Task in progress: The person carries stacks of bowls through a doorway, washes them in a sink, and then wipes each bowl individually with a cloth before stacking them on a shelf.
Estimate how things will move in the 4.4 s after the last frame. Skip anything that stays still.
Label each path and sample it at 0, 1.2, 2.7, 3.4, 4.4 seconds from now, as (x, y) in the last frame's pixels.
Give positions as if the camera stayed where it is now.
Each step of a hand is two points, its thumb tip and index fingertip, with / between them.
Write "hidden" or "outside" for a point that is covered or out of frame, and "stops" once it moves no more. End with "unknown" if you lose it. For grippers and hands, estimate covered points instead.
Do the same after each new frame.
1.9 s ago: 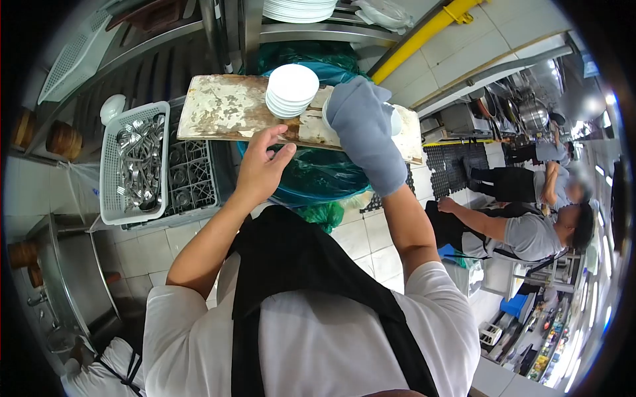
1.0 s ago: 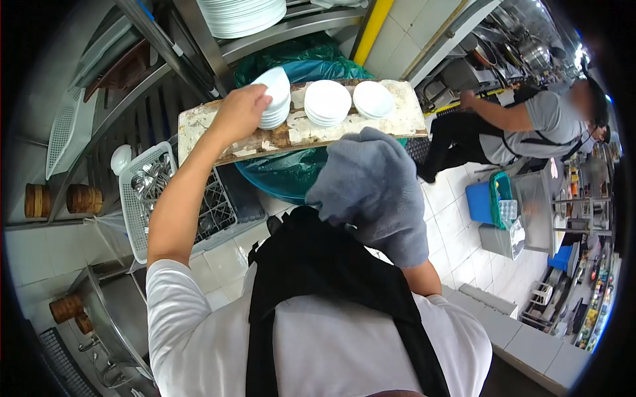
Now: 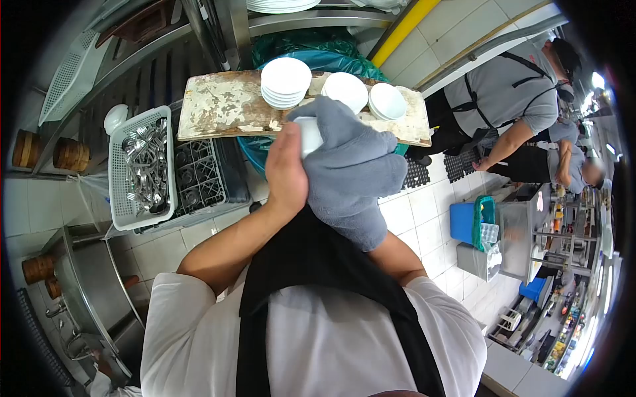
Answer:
gray cloth: (350, 169) (357, 154) (340, 172) (363, 114) (380, 194)
small white bowl: (308, 136) (308, 133) (298, 141) (323, 94) (346, 83)
left hand: (284, 125)/(307, 123) (330, 146)/(330, 142) (286, 108)/(317, 116) (292, 131)/(290, 120) (279, 93)/(280, 90)
right hand: (325, 135)/(328, 119) (315, 145)/(317, 105) (339, 136)/(335, 119) (349, 86)/(343, 87) (356, 176)/(362, 160)

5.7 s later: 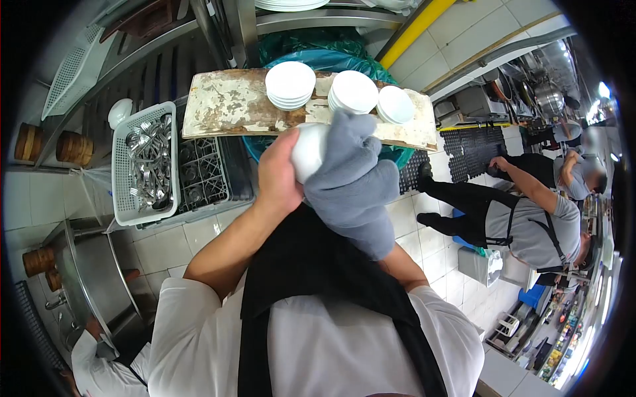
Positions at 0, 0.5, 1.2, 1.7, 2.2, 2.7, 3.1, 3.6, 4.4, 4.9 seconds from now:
gray cloth: (354, 181) (355, 178) (358, 157) (366, 183) (364, 185) (354, 177) (398, 132) (380, 116) (423, 215) (387, 205)
small white bowl: (310, 151) (319, 145) (318, 121) (323, 149) (325, 145) (316, 133) (358, 82) (340, 91) (360, 87) (360, 87)
small white bowl: (290, 79) (290, 79) (290, 79) (290, 79) (290, 79) (290, 79) (290, 79) (290, 79) (296, 81) (307, 160)
left hand: (289, 128)/(309, 123) (284, 109)/(316, 105) (321, 133)/(328, 134) (314, 141)/(317, 112) (317, 109)/(338, 108) (305, 107)/(331, 114) (303, 129)/(303, 120) (290, 123)/(285, 106) (287, 82)/(291, 82) (284, 138)/(302, 134)
right hand: (342, 147)/(347, 127) (321, 140)/(337, 109) (311, 143)/(327, 98) (319, 176)/(341, 119) (356, 150)/(367, 127) (354, 138)/(360, 122) (379, 84)/(373, 86) (350, 86)/(353, 80) (390, 200)/(403, 178) (375, 171)/(378, 162)

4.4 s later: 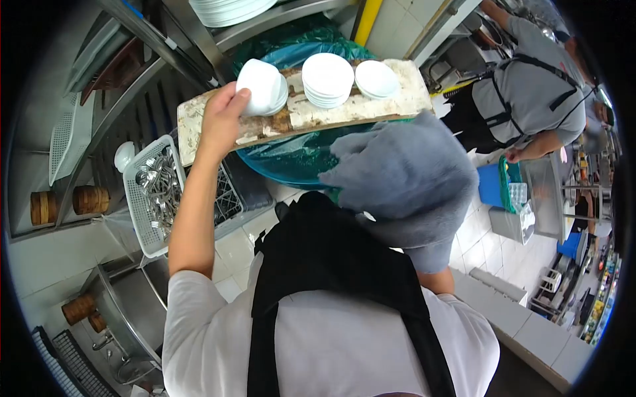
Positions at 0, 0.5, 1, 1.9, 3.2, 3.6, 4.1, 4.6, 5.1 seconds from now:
gray cloth: (407, 184) (377, 181) (334, 151) (337, 171) (353, 164) (343, 95) (386, 100) (372, 186) (390, 182)
small white bowl: (258, 86) (293, 156) (283, 135) (295, 152) (314, 125) (310, 81) (325, 71) stops
small white bowl: hidden (261, 90) (261, 90) (261, 90) (261, 90) (261, 90) (262, 88) (265, 86) (272, 144)
left hand: (248, 90)/(254, 89) (263, 142)/(280, 133) (286, 141)/(300, 150) (253, 124)/(278, 122) (275, 123)/(297, 119) (281, 145)/(269, 127) (260, 111)/(259, 107) (266, 103)/(262, 103) (246, 135)/(260, 127)
right hand: (370, 176)/(374, 150) (356, 151)/(356, 140) (291, 145)/(288, 119) (294, 185)/(292, 123) (314, 110)/(322, 100) (314, 69)/(307, 67) (362, 36)/(362, 36) (376, 149)/(364, 128) (355, 182)/(377, 135)

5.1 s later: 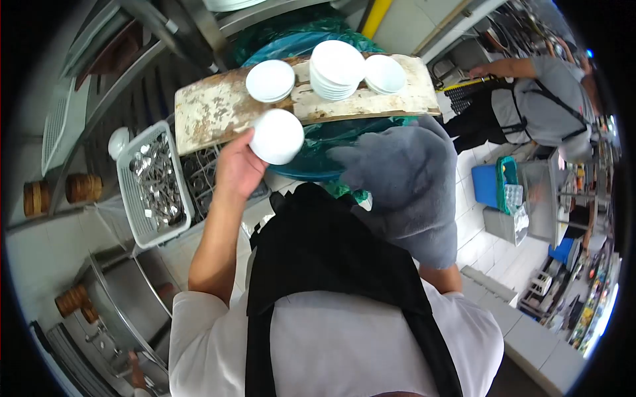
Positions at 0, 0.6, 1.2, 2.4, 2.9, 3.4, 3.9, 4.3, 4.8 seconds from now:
gray cloth: (405, 187) (346, 163) (331, 169) (349, 171) (365, 85) (431, 125) (413, 184) (397, 198) (383, 190)
small white bowl: (276, 136) (296, 134) (290, 125) (299, 143) (312, 67) (340, 57) stops
left hand: (249, 126)/(265, 118) (273, 123)/(298, 118) (276, 125)/(298, 128) (284, 113)/(318, 118) (284, 114)/(295, 110) (328, 43)/(312, 36) (311, 45)/(305, 53) (266, 100)/(267, 95) (275, 101)/(274, 96)
right hand: (369, 184)/(394, 137) (308, 154)/(317, 132) (285, 135)/(303, 100) (330, 135)/(325, 119) (334, 53)/(329, 52) (420, 89)/(433, 54) (408, 157)/(423, 118) (369, 184)/(372, 155) (368, 168)/(377, 130)

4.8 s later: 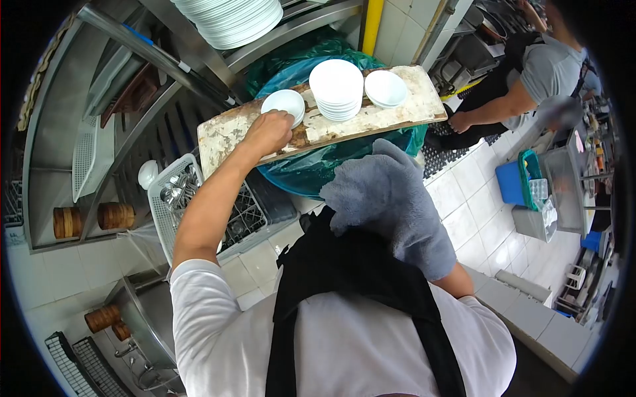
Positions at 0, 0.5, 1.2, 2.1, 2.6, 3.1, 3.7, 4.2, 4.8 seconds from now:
gray cloth: (388, 203) (384, 204) (387, 206) (391, 192) (351, 165) (343, 157) (355, 183) (360, 183) (369, 99)
small white bowl: (283, 105) (281, 105) (282, 110) (309, 165) (323, 178) (319, 172) (317, 164) (320, 161) (317, 70)
left hand: (287, 129)/(286, 124) (303, 117)/(297, 118) (292, 129)/(287, 125) (280, 153)/(294, 142) (309, 158)/(321, 162) (306, 155)/(315, 159) (313, 164)/(305, 136) (324, 166)/(310, 134) (316, 149)/(303, 129)
right hand: (369, 185)/(378, 147) (351, 193)/(351, 180) (371, 167)/(373, 154) (371, 165)/(375, 143) (315, 165)/(304, 137) (307, 169)/(296, 122) (324, 173)/(318, 143) (324, 182)/(319, 127) (342, 79)/(327, 68)

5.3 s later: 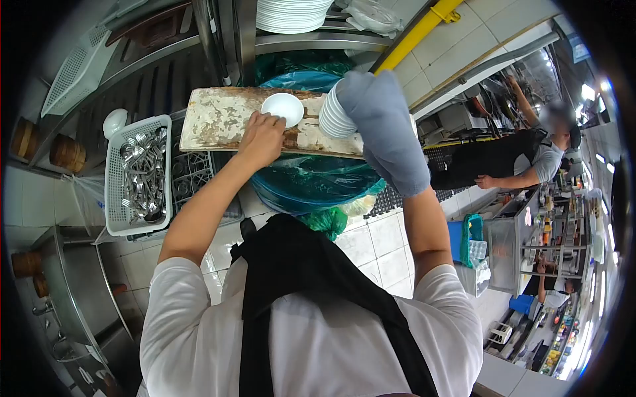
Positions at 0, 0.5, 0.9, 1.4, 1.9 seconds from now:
gray cloth: (384, 127) (439, 197) (384, 215) (357, 188) (350, 182)
small white bowl: (340, 100) (357, 99) stops
small white bowl: (282, 109) (292, 127) (292, 170) (318, 159) (309, 153)
left hand: (281, 129)/(283, 116) (286, 139)/(285, 140) (269, 154)/(283, 151) (318, 164)/(319, 177) (307, 159)/(311, 166)
right hand: (355, 99)/(358, 94) (432, 173)/(443, 156) (371, 201)/(372, 184) (323, 176)/(324, 149) (319, 164)/(330, 140)

